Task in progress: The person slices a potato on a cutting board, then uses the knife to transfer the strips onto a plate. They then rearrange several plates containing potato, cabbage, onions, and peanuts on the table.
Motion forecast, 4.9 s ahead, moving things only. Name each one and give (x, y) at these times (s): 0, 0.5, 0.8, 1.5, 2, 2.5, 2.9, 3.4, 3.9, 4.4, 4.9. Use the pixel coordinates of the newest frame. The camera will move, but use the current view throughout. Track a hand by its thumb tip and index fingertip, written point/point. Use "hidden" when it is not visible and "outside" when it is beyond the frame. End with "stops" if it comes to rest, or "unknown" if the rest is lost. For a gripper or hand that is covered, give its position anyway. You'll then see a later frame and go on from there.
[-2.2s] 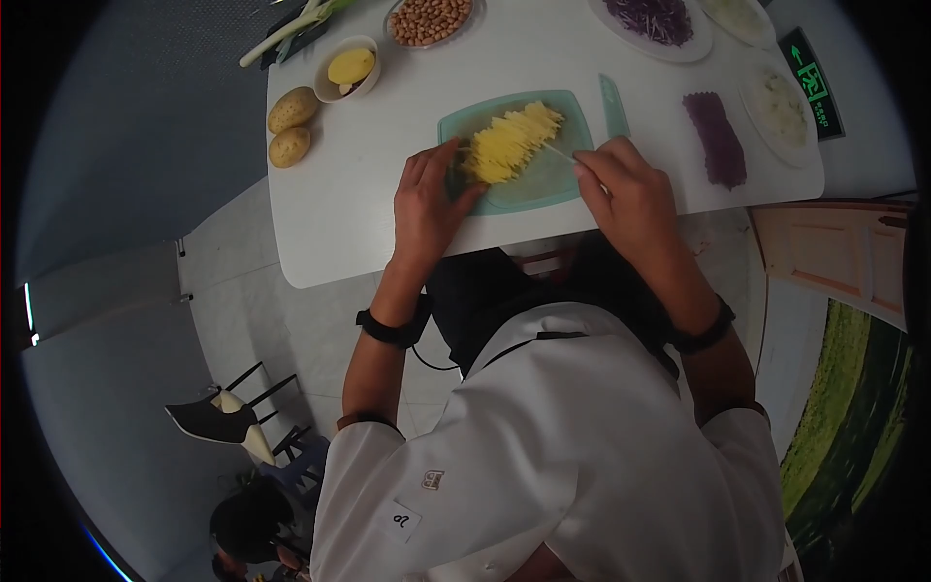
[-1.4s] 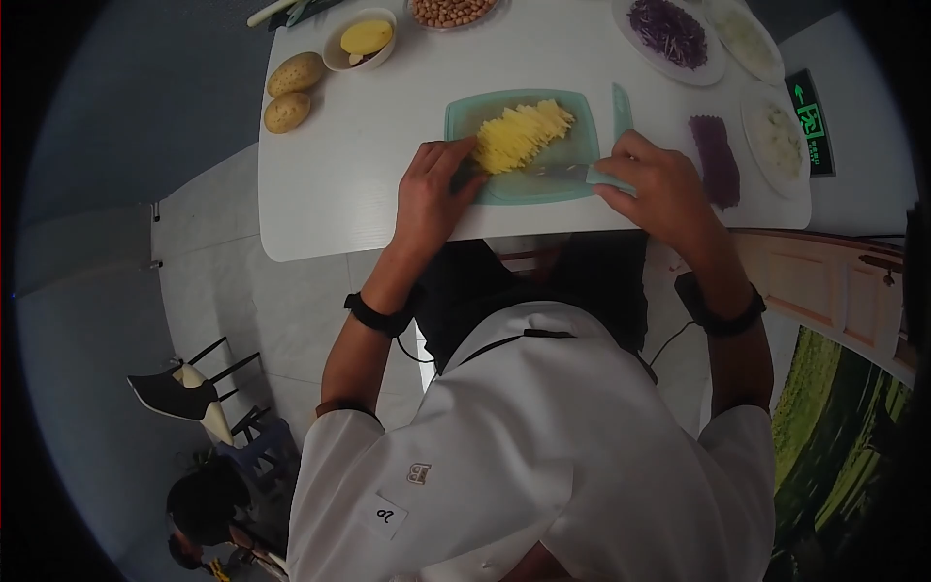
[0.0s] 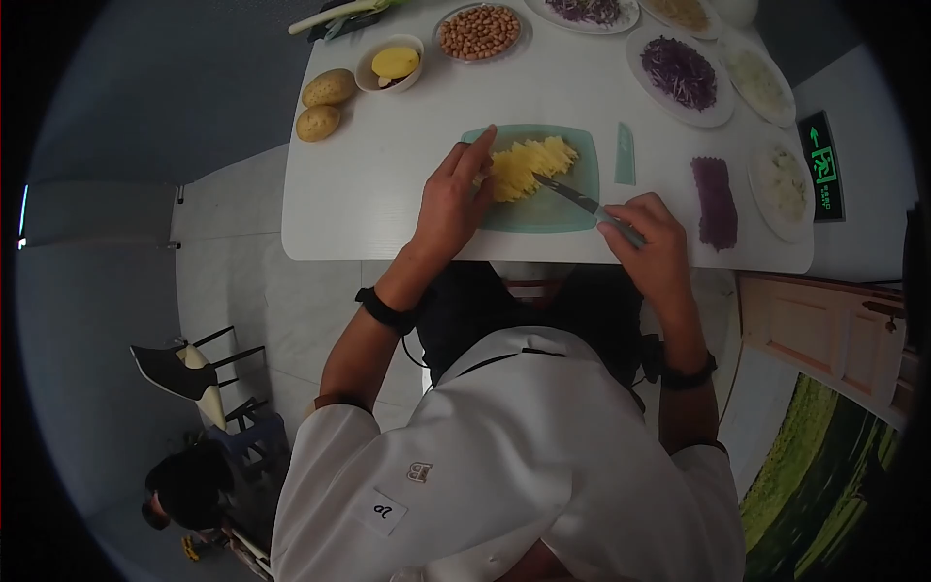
left hand: (489, 178)/(495, 132) (490, 172)/(501, 139) (494, 175)/(506, 143) (456, 163)/(482, 149) (485, 189)/(481, 151) (471, 185)/(473, 145) (465, 182)/(470, 147) (470, 175)/(446, 132) (465, 171)/(441, 132) (468, 176)/(444, 139) (451, 181)/(460, 146)
right hand: (603, 227)/(611, 208) (605, 233)/(615, 214) (614, 235)/(619, 214) (613, 225)/(612, 205) (583, 250)/(591, 245) (588, 245)/(608, 265) (588, 249)/(609, 267) (587, 253)/(607, 268) (585, 242)/(606, 260) (593, 237)/(611, 257) (602, 239)/(615, 259)

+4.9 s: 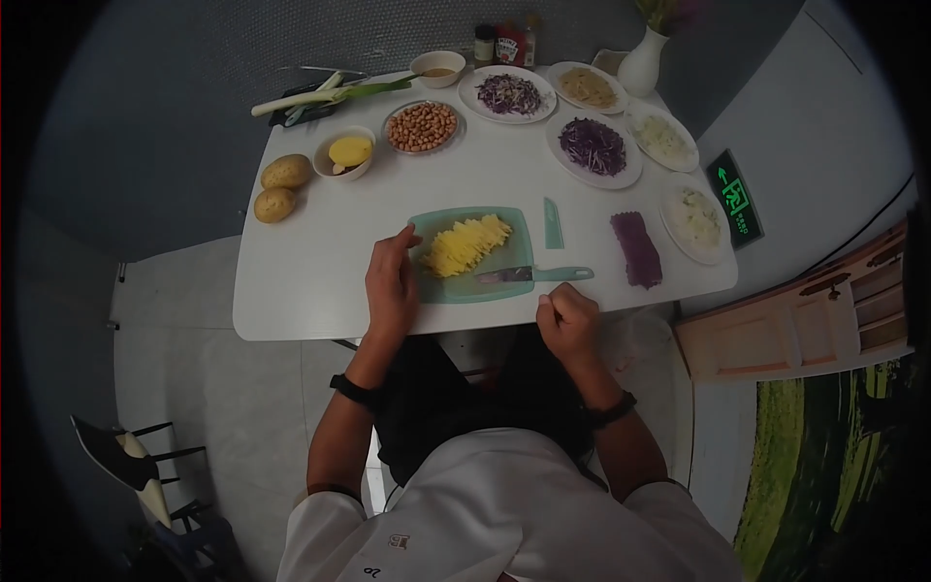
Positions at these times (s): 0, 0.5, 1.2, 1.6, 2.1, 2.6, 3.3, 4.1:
left hand: (403, 258)/(411, 224) (402, 262)/(423, 243) (499, 325)/(502, 262) (530, 359)/(548, 294) (534, 375)/(542, 306) (542, 388)/(556, 317) (550, 401)/(564, 331) (537, 399)/(546, 326)
right hand: (542, 295)/(556, 311) (538, 298)/(557, 314) (458, 377)/(458, 369) (454, 395)/(451, 385) (458, 403)/(454, 391) (462, 420)/(453, 410) (483, 395)/(472, 373) (487, 404)/(477, 379)

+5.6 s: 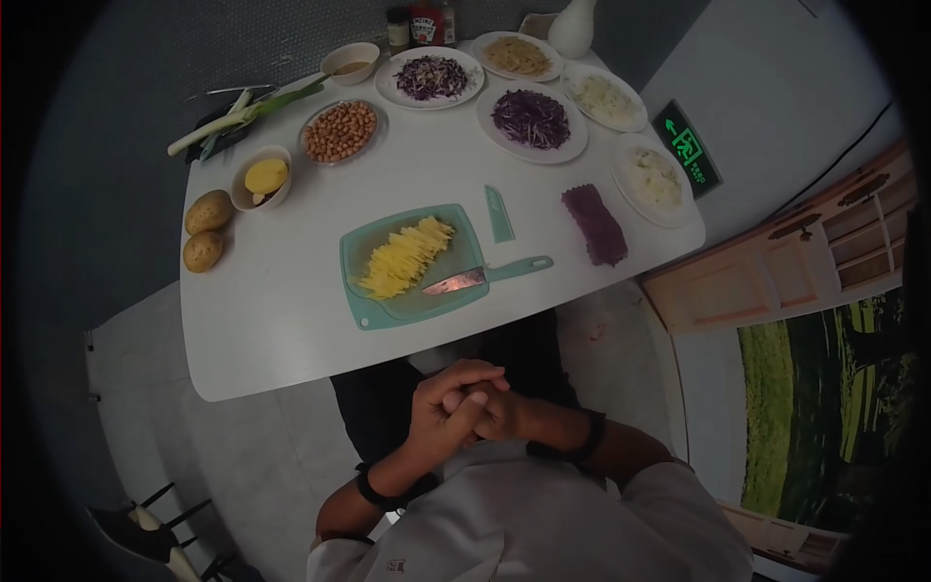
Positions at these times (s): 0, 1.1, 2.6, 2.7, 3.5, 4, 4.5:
white plate of shredded potato: (518, 57) (518, 57) (511, 55) (510, 54) (514, 48) (504, 61) (438, 161)
left hand: (481, 391)/(501, 369) (397, 334)/(356, 291) (400, 336)/(374, 305) (401, 335)/(376, 306) (401, 334)/(380, 308) (398, 330)/(377, 304) (392, 329)/(370, 299)
right hand: (447, 401)/(449, 421) (550, 192)/(543, 198) (548, 72)/(550, 76) (547, 73)/(549, 76) (548, 62)/(553, 80) (562, 81)/(563, 84) (502, 160)/(500, 163)

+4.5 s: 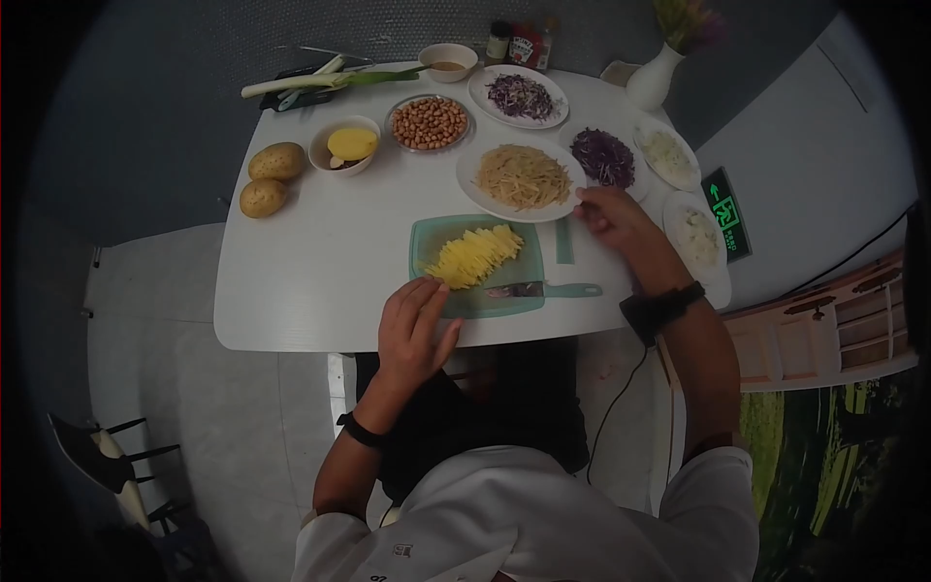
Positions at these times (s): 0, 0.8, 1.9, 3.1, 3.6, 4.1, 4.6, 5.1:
white plate of shredded potato: (521, 176) (501, 171) stops
white plate of purple cabbage: (604, 159) (604, 159) (602, 163) (601, 110) (601, 104) stops
right hand: (576, 190)/(573, 192) (550, 187)/(549, 190) (645, 190)/(647, 196) (631, 135)/(629, 136) (618, 126)/(618, 122) (603, 136)/(606, 134) (547, 120)/(544, 120) (549, 120)/(545, 121)

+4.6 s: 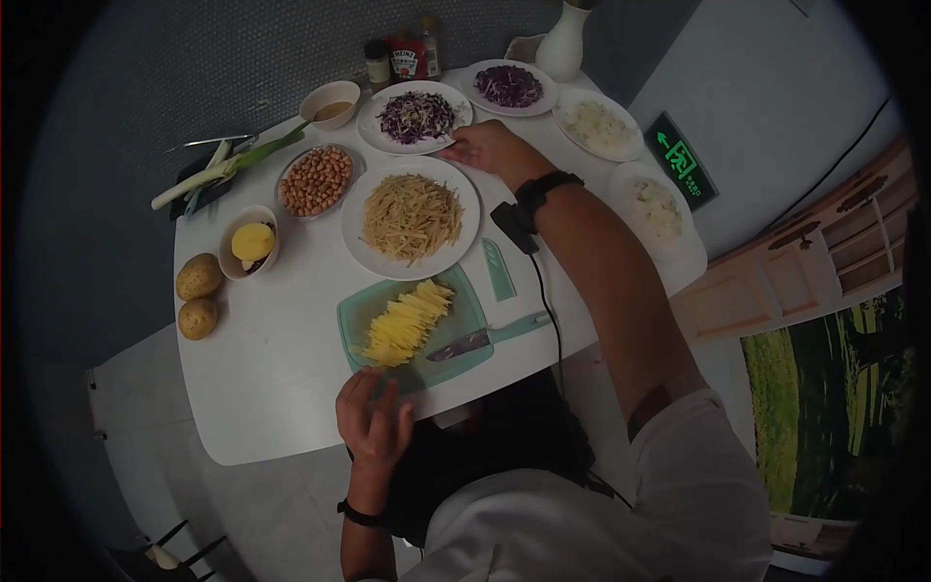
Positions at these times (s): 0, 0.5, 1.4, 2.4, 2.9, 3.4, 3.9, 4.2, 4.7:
patterned plate of mixed purple and white shreds: (416, 118) (416, 119) (522, 157) stops
glass dish of peanuts: (316, 180) (316, 180) (316, 180) (316, 180) (316, 180) (316, 180) (314, 182) (316, 181) (365, 141)
left hand: (408, 398)/(393, 383) (406, 397)/(393, 384) (406, 399)/(395, 387) (404, 399)/(392, 383) (298, 320)/(303, 291) (307, 272)/(321, 263) (314, 255)/(324, 249) stops
right hand: (451, 132)/(449, 131) (453, 131)/(450, 132) (571, 179)/(564, 177) (578, 208)/(576, 205) (490, 217)/(488, 221) (396, 147)/(399, 153) (352, 155)/(356, 160) (352, 152)/(356, 158) (409, 121)/(411, 123)

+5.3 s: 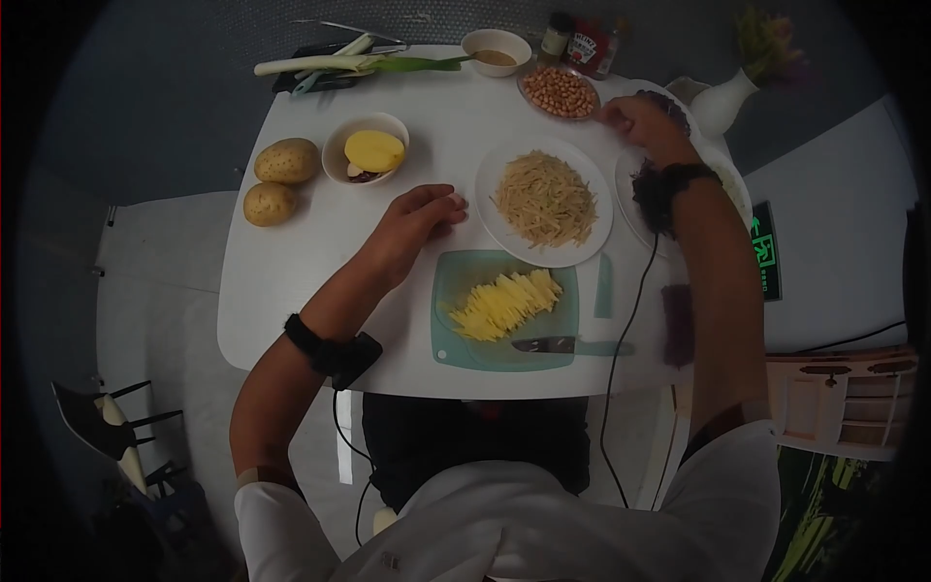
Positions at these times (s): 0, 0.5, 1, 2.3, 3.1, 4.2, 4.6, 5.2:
white plate of shredded potato: (544, 199) (544, 199) (518, 185) stops
left hand: (451, 195)/(452, 191) (469, 188)/(468, 185) (443, 178)/(444, 175) (448, 355)/(436, 290) (448, 354)/(436, 293) (463, 357)/(447, 298) (462, 352)/(449, 302) (464, 342)/(467, 309)
right hand: (601, 105)/(601, 110) (635, 220)/(633, 233) (597, 217)/(591, 220) (609, 299)/(625, 284) (666, 357)/(674, 339) (612, 360)/(600, 343) stops

